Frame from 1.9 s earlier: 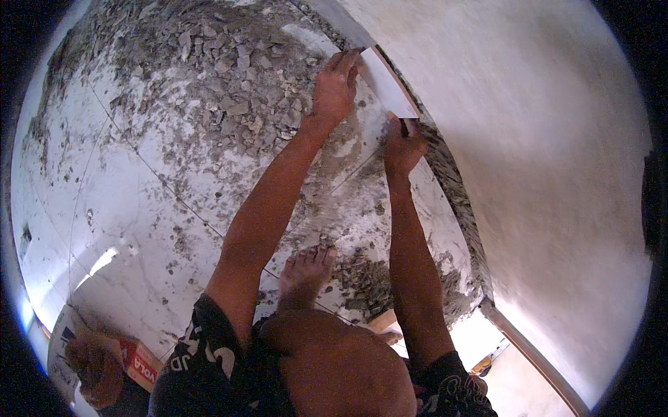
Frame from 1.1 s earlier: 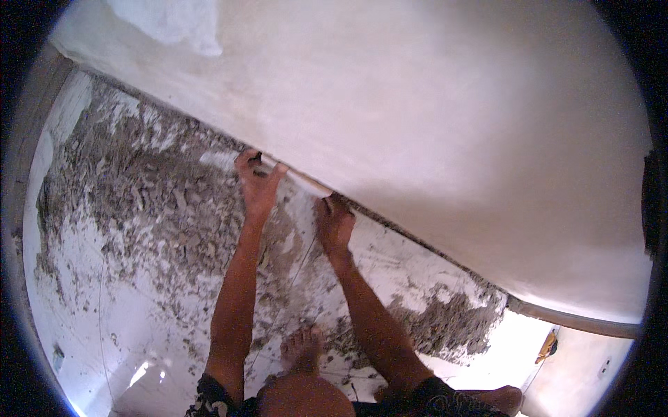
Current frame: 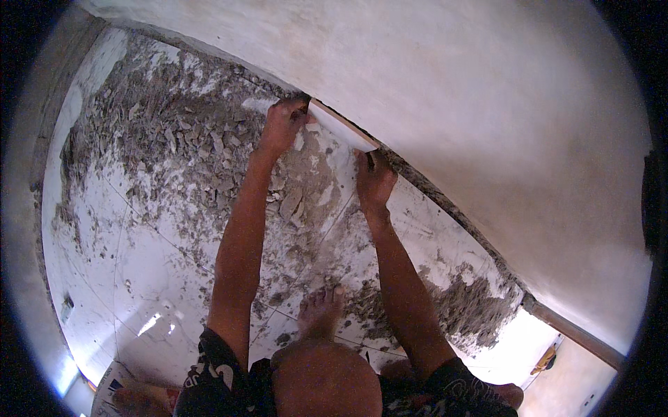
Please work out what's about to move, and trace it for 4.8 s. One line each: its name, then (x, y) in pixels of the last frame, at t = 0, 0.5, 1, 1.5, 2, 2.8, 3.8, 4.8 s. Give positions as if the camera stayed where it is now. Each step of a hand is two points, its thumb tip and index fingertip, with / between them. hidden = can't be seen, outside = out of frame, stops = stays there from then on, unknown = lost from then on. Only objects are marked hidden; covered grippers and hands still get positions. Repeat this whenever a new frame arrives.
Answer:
white rectangular tile: (342, 126) (342, 126) (339, 127) (334, 124) (389, 175) (406, 176) (412, 225) (381, 244)
left hand: (310, 121)/(306, 106) (312, 115)/(312, 113) (309, 119)/(309, 113) (304, 116)/(306, 111) (349, 162)/(356, 157) (370, 162)/(376, 158) (367, 176)/(367, 162) (374, 228)/(351, 198)
right hand: (364, 155)/(368, 152) (365, 158)/(370, 148) (362, 156)/(368, 147) (360, 152)/(363, 146) (408, 198)/(412, 194) (420, 199)/(426, 193) (426, 240)/(429, 245) (407, 242)/(420, 246)

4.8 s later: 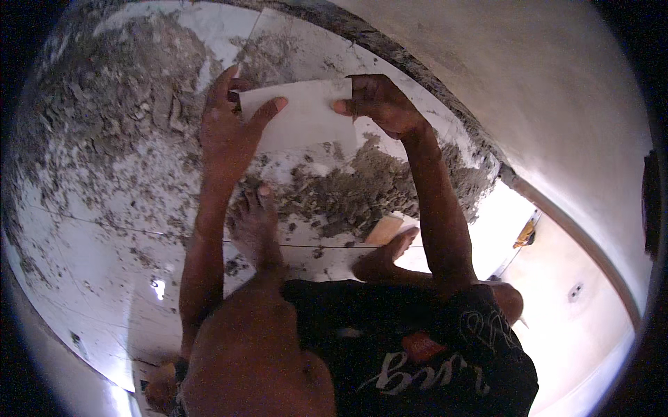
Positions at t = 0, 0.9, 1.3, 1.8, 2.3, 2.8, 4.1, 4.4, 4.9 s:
white rectangular tile: (297, 118) (204, 309) (225, 349) (177, 400) (134, 412) (96, 389) hidden hidden hidden
small terracotta tile piece: (384, 230) (377, 229) (379, 211) (377, 203) stops
left hand: (280, 99)/(242, 71) (196, 303)/(195, 289) (222, 348)/(210, 338) (162, 404)/(164, 382) outside/(132, 413) (90, 394)/(98, 378) unknown
right hand: (334, 108)/(358, 111) (378, 237)/(392, 208) (386, 216)/(380, 186) (203, 346)/(211, 317) (119, 404)/(116, 366) (89, 387)/(83, 361) unknown

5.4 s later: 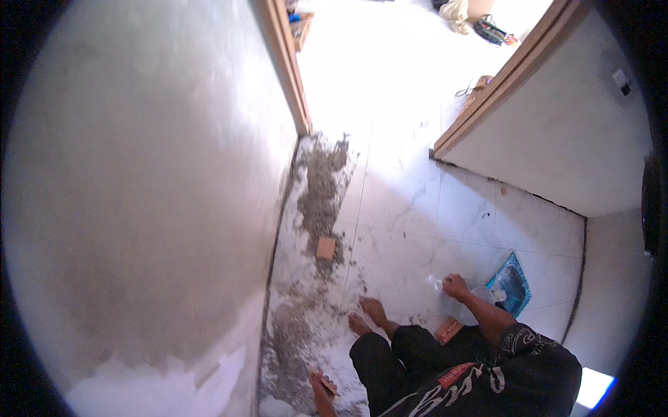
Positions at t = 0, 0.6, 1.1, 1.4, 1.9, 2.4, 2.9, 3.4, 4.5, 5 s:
white rectangular tile: (327, 384) (323, 281) (320, 170) (323, 110) (327, 50) (381, 14) outside (503, 9) (543, 50) (555, 74)
left hand: (318, 376)/(321, 374) (310, 290)/(304, 293) (327, 149)/(312, 157) (336, 111)/(325, 120) (331, 39)/(326, 45) (368, 20)/(361, 25) outside (506, 8)/(508, 13) (544, 48)/(543, 50) (556, 71)/(553, 71)
right hand: (442, 281)/(443, 284) (460, 254)/(459, 256) (451, 213)/(451, 217) (447, 87)/(446, 91) (447, 109)/(444, 113) (467, 60)/(466, 65) outside/(466, 5) (508, 10)/(504, 14) (549, 88)/(547, 89) (568, 123)/(567, 126)

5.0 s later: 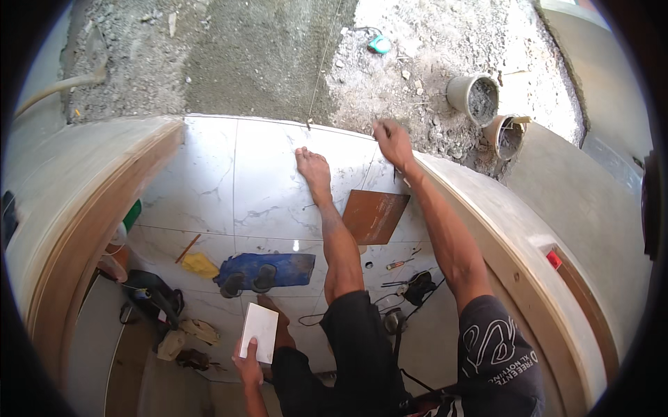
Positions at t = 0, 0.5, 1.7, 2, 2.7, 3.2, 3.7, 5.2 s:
white rectangular tile: (259, 333) (269, 259) outside outside outside outside outside (298, 321)
teal tape measure: (379, 45) (377, 32) outside outside outside outside outside (212, 149)
left hand: (251, 341)/(249, 337) (263, 265)/(258, 261) outside outside outside outside outside (304, 335)/(296, 327)
right hand: (371, 126)/(374, 126) (377, 37)/(383, 24) outside outside outside outside outside (220, 151)/(226, 132)

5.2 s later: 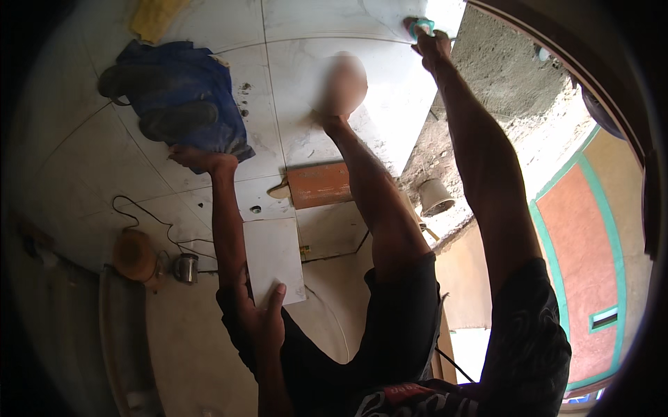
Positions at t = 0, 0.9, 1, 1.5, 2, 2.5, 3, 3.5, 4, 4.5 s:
white rectangular tile: (273, 261) (112, 388) (94, 376) (63, 352) (27, 276) (53, 284) (90, 305) (119, 304) (163, 318) (168, 313)
left hand: (283, 290)/(248, 264) (121, 399)/(112, 384) (102, 386)/(94, 372) (70, 363)/(68, 357) (81, 338)/(81, 330) (111, 287)/(110, 283) (137, 311)/(136, 307) (162, 307)/(162, 305) (174, 309)/(172, 307) (222, 331)/(221, 329)
right hand: (409, 31)/(421, 36) (94, 389)/(92, 375) (77, 376)/(71, 358) (64, 354)/(53, 333) (25, 276)/(29, 276) (55, 292)/(50, 282) (96, 307)/(92, 303) (127, 306)/(124, 300) (167, 321)/(164, 317) (174, 314)/(169, 308)

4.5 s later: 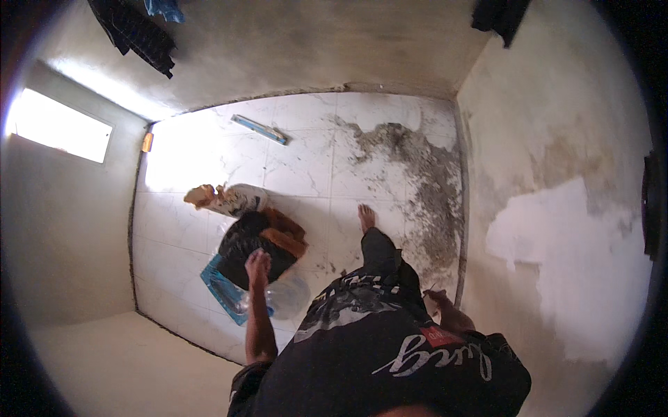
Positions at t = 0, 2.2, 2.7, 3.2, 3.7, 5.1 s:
white rectangular tile: (430, 303) (209, 125) (217, 127) (272, 95) (289, 85) (335, 91)
blue spirit level: (260, 129) (258, 129) (283, 121) (335, 162) (381, 173) (379, 131)
left hand: (261, 254)/(265, 254) (208, 122)/(207, 127) (212, 133)/(212, 129) (268, 92)/(265, 96) (287, 82)/(284, 84) (331, 91)/(329, 89)
right hand: (420, 290)/(435, 283) (270, 143)/(273, 137) (280, 133)/(285, 129) (310, 182)/(319, 190) (357, 189)/(357, 200) (348, 99)/(354, 93)

